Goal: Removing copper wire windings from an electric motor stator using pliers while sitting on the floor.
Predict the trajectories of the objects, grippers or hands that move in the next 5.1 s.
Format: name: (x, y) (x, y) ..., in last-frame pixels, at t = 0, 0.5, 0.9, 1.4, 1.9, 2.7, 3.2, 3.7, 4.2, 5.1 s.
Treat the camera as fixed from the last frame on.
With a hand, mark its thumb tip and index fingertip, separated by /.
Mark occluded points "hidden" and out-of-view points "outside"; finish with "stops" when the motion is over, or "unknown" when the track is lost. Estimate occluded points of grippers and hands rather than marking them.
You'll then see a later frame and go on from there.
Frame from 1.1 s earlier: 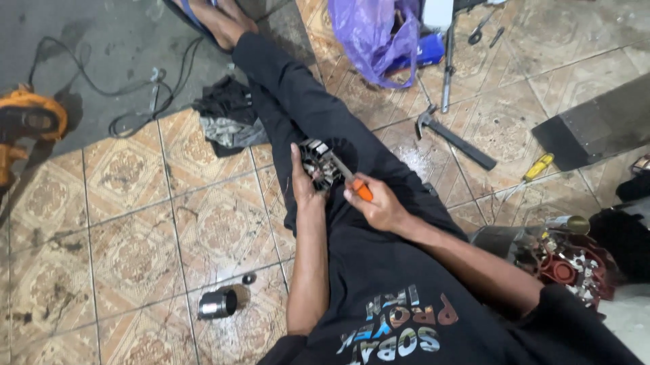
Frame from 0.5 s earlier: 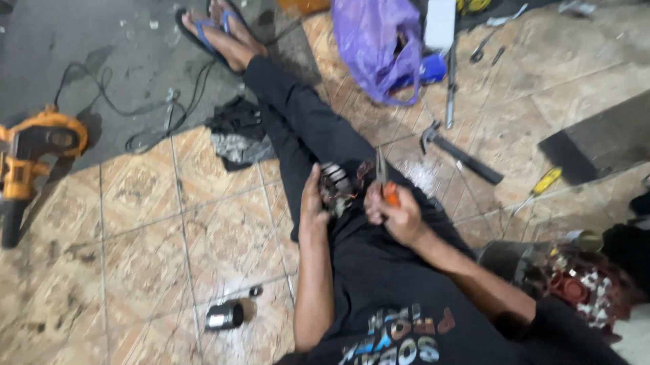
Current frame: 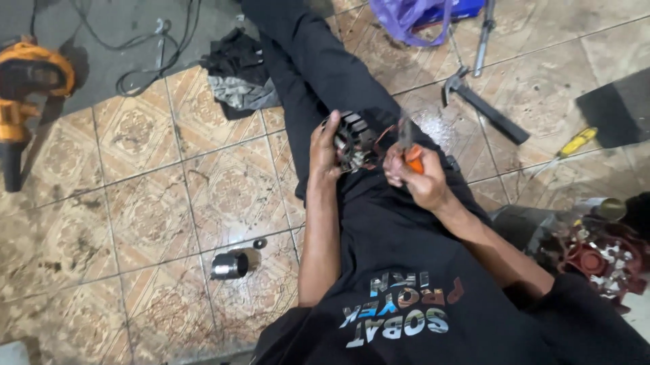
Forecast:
round metal motor stator: (352, 141) (350, 135) (340, 137) (323, 139) (313, 141) (318, 138) (315, 134) (321, 138) (326, 134) (336, 139)
orange-handled pliers: (410, 151) (377, 186) (377, 194) (355, 187) (345, 181) (341, 163) (345, 162) (365, 149) (360, 169) (347, 176)
thin copper wire strand: (384, 136) (343, 190) (340, 208) hidden hidden hidden hidden (378, 234) (375, 239) (351, 252)
left hand: (336, 116)/(345, 121) (329, 114)/(336, 125) (317, 114)/(324, 126) (293, 117)/(314, 129) (281, 121)/(308, 133) (287, 118)/(315, 132) (286, 112)/(316, 123) (296, 114)/(319, 128) (301, 116)/(314, 132) (309, 124)/(335, 124)
right hand: (396, 159)/(394, 164) (368, 197)/(371, 196) (366, 205)/(367, 195) (345, 202)/(361, 205) (337, 202)/(343, 203) (339, 177)/(340, 180) (338, 185)/(347, 184) (361, 167)/(356, 170) (359, 190)/(363, 194) (344, 195)/(350, 200)

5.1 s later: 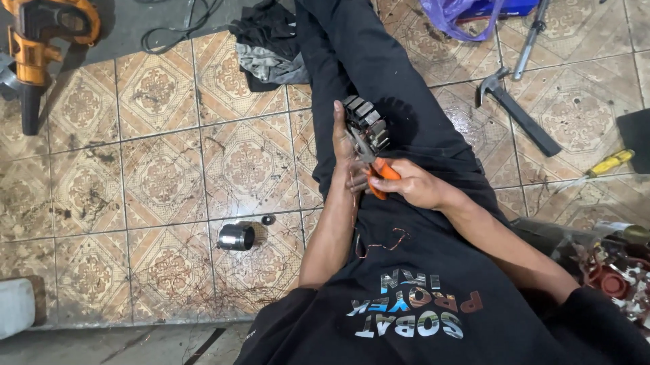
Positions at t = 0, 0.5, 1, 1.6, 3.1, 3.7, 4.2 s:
round metal motor stator: (365, 125) (360, 124) (352, 124) (355, 121) (356, 122) (357, 122) (350, 123)
orange-handled pliers: (375, 163) (373, 160) (373, 157) (377, 154) (392, 148) (409, 152) (420, 138)
thin copper wire strand: (384, 243) (384, 243) (384, 243) (384, 243) (410, 236) (423, 135) (392, 105)
left hand: (340, 105)/(366, 108) (333, 104)/(363, 112) (317, 104)/(349, 124) (331, 103)/(359, 111) (333, 88)/(355, 103) (321, 88)/(348, 113) (302, 92)/(342, 105)
right hand: (369, 183)/(374, 189) (366, 179)/(375, 186) (363, 175)/(373, 183) (361, 169)/(371, 178) (381, 163)/(382, 169) (411, 168)/(377, 168) (410, 159)/(412, 115)

